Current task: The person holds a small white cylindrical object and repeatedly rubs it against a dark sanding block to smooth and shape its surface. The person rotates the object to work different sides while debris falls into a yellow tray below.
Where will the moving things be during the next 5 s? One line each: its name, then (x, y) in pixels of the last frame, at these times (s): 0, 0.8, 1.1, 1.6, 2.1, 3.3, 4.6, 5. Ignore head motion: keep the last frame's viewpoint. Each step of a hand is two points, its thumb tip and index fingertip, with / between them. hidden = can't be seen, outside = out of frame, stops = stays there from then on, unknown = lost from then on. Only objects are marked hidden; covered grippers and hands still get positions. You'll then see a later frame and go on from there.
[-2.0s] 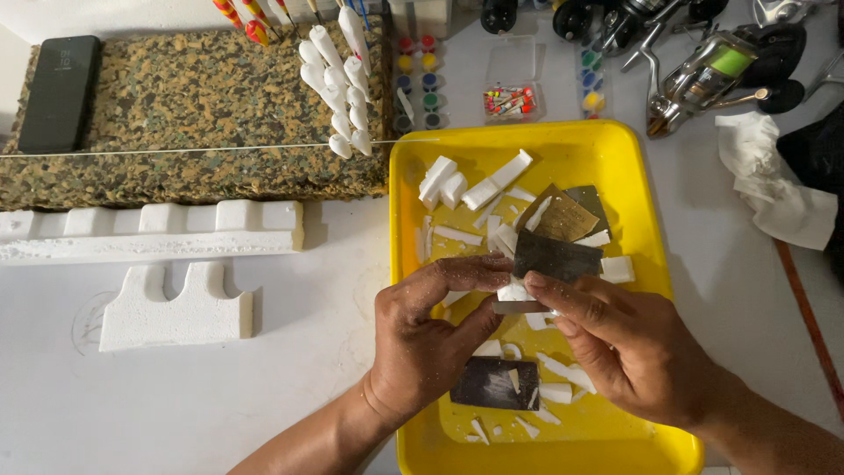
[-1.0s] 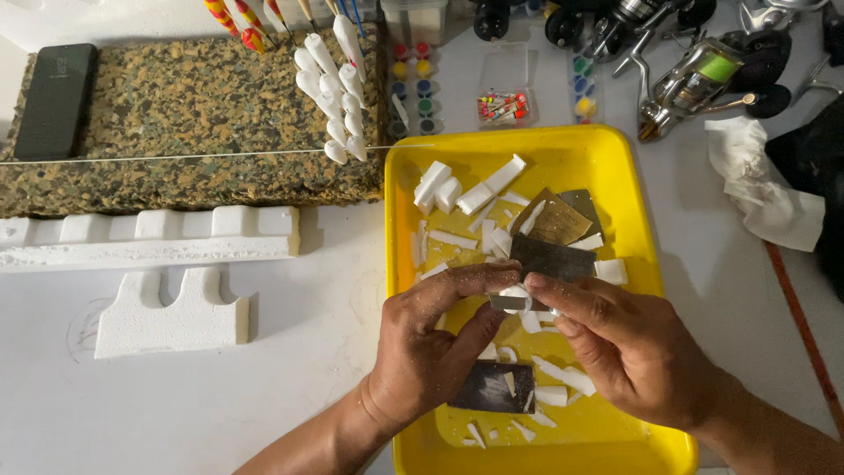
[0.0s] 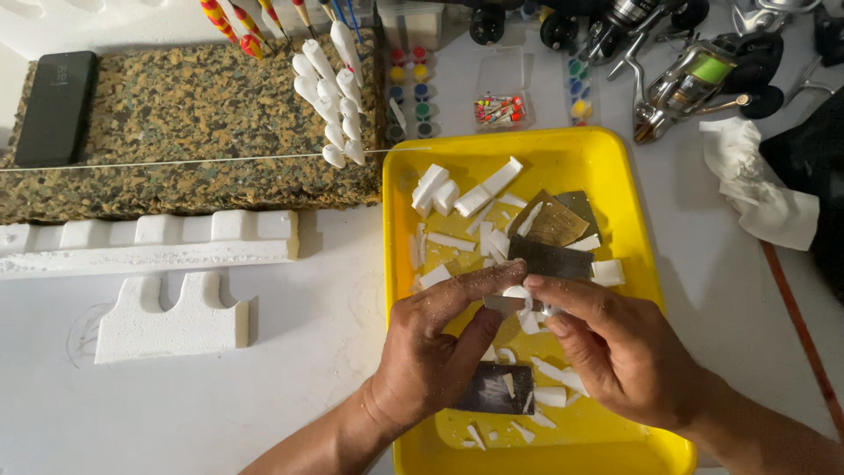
white and red utility knife: (541, 307) (533, 308) (538, 310) (541, 311) (537, 308) (546, 297) (550, 300) (589, 276)
left hand: (495, 308)/(514, 274) (502, 307)/(499, 283) (508, 315)/(508, 291) (508, 318)/(515, 291) (510, 311)/(497, 288) (502, 304)/(508, 284) (508, 308)/(520, 274) (500, 293)/(519, 265)
right hand: (557, 328)/(540, 286) (554, 330)/(530, 289) (557, 333)/(537, 294) (561, 333)/(542, 295) (557, 333)/(533, 292) (556, 317)/(532, 278) (567, 323)/(538, 284) (602, 293)/(568, 236)

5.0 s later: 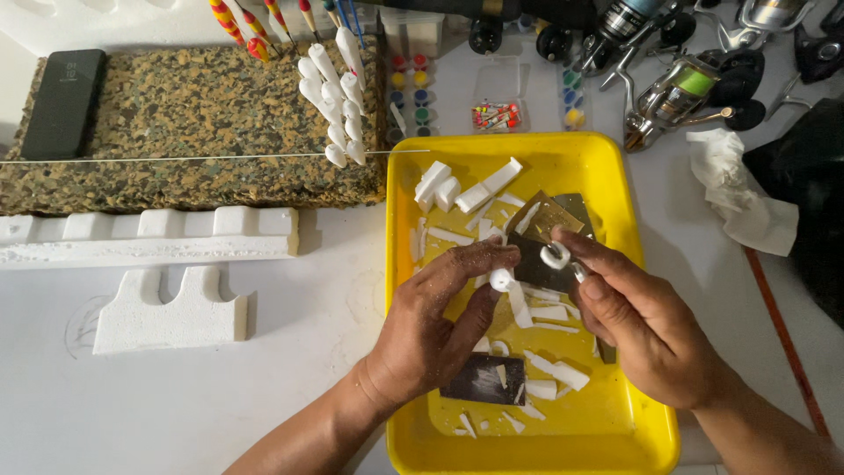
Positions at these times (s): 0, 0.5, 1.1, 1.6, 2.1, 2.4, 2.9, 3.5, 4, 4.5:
white foam float body: (501, 280) (507, 275) (507, 272) (499, 274) (509, 282) (513, 294) (509, 278) (515, 285) (517, 292) (501, 272)
white and red utility knife: (580, 274) (549, 303) (546, 296) (541, 301) (544, 304) (546, 302) (552, 306) (549, 302) (548, 297) (543, 273)
left hand: (496, 287)/(514, 260) (496, 291)/(494, 261) (496, 292)/(494, 271) (500, 292)/(491, 268) (503, 302)/(495, 291) (506, 305)/(508, 293) (499, 294)/(507, 268) (508, 300)/(513, 283) (509, 304)/(512, 290) (496, 295)/(499, 257)
right hand: (593, 291)/(562, 236) (563, 325)/(535, 271) (553, 315)/(526, 267) (550, 323)/(523, 272) (551, 324)/(529, 277) (554, 322)/(532, 284) (559, 328)/(537, 277) (552, 323)/(533, 280) (556, 317)/(535, 277) (551, 292)/(547, 255)

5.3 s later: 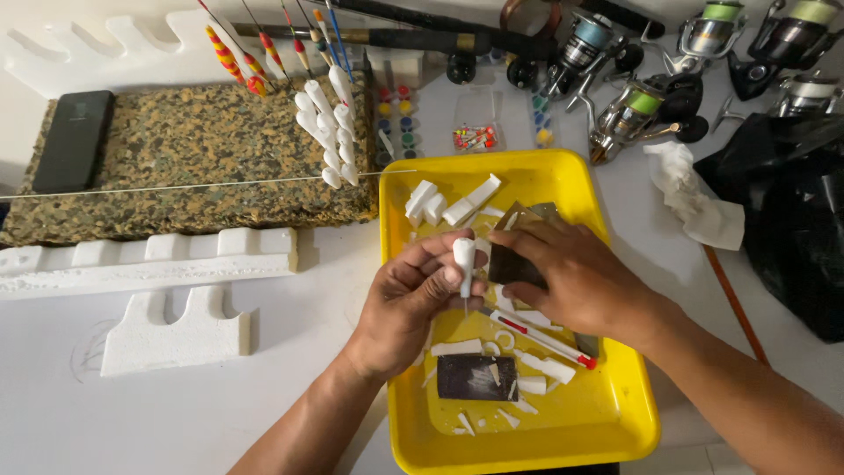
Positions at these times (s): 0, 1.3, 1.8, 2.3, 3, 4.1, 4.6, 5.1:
white foam float body: (464, 261) (491, 274) (487, 276) (486, 278) (487, 281) (485, 283) (483, 283) (472, 289)
dark sanding block: (514, 263) (579, 227) (526, 242) (530, 234) (535, 236) (526, 238) (529, 238) (507, 259)
left hand: (456, 269)/(467, 236) (493, 302)/(493, 262) (493, 303)/(488, 264) (493, 298)/(486, 267) (491, 298)/(488, 266) (492, 300)/(488, 268) (486, 299)/(487, 267) (478, 302)/(483, 273)
right hand: (505, 290)/(493, 234) (623, 234)/(572, 222) (533, 293)/(526, 256) (524, 278)/(519, 245) (527, 279)/(522, 256) (526, 281)/(513, 258) (525, 280)/(516, 260) (516, 300)/(490, 285)

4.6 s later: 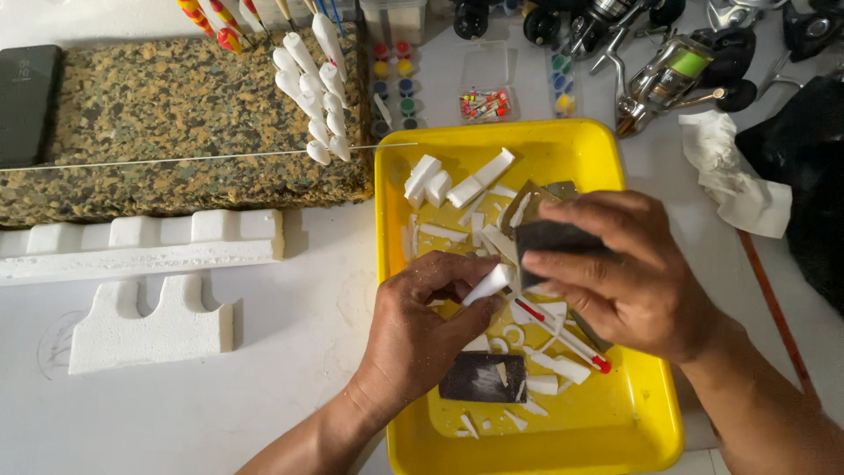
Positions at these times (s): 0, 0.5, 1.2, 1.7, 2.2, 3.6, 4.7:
dark sanding block: (559, 251) (530, 275) (531, 279) (551, 243) (562, 241) (537, 255) (533, 272)
left hand: (494, 301)/(496, 264) (485, 304)/(491, 270) (485, 303)/(491, 267) (492, 296)/(495, 259) (490, 295)/(491, 260) (488, 298)/(481, 249) (485, 299)/(477, 244)
right hand: (541, 282)/(532, 259) (529, 305)/(500, 288) (526, 310)/(502, 291) (546, 271)/(526, 248) (547, 266)/(531, 242) (537, 271)/(510, 259) (520, 307)/(506, 275)

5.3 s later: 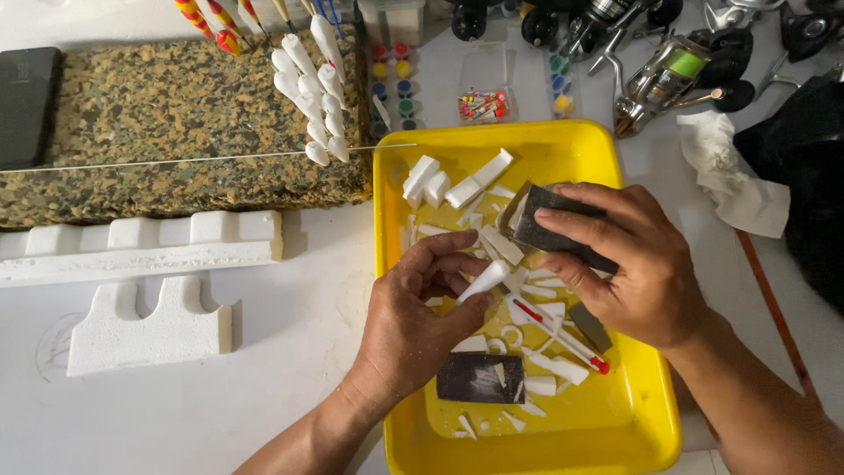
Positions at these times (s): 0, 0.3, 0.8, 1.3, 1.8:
dark sanding block: (564, 228) (542, 253) (552, 227) (550, 238) (532, 271)
right hand: (545, 255)/(546, 215) (525, 292)/(526, 249) (538, 259)/(536, 222) (535, 272)/(531, 234) (524, 310)/(510, 274)

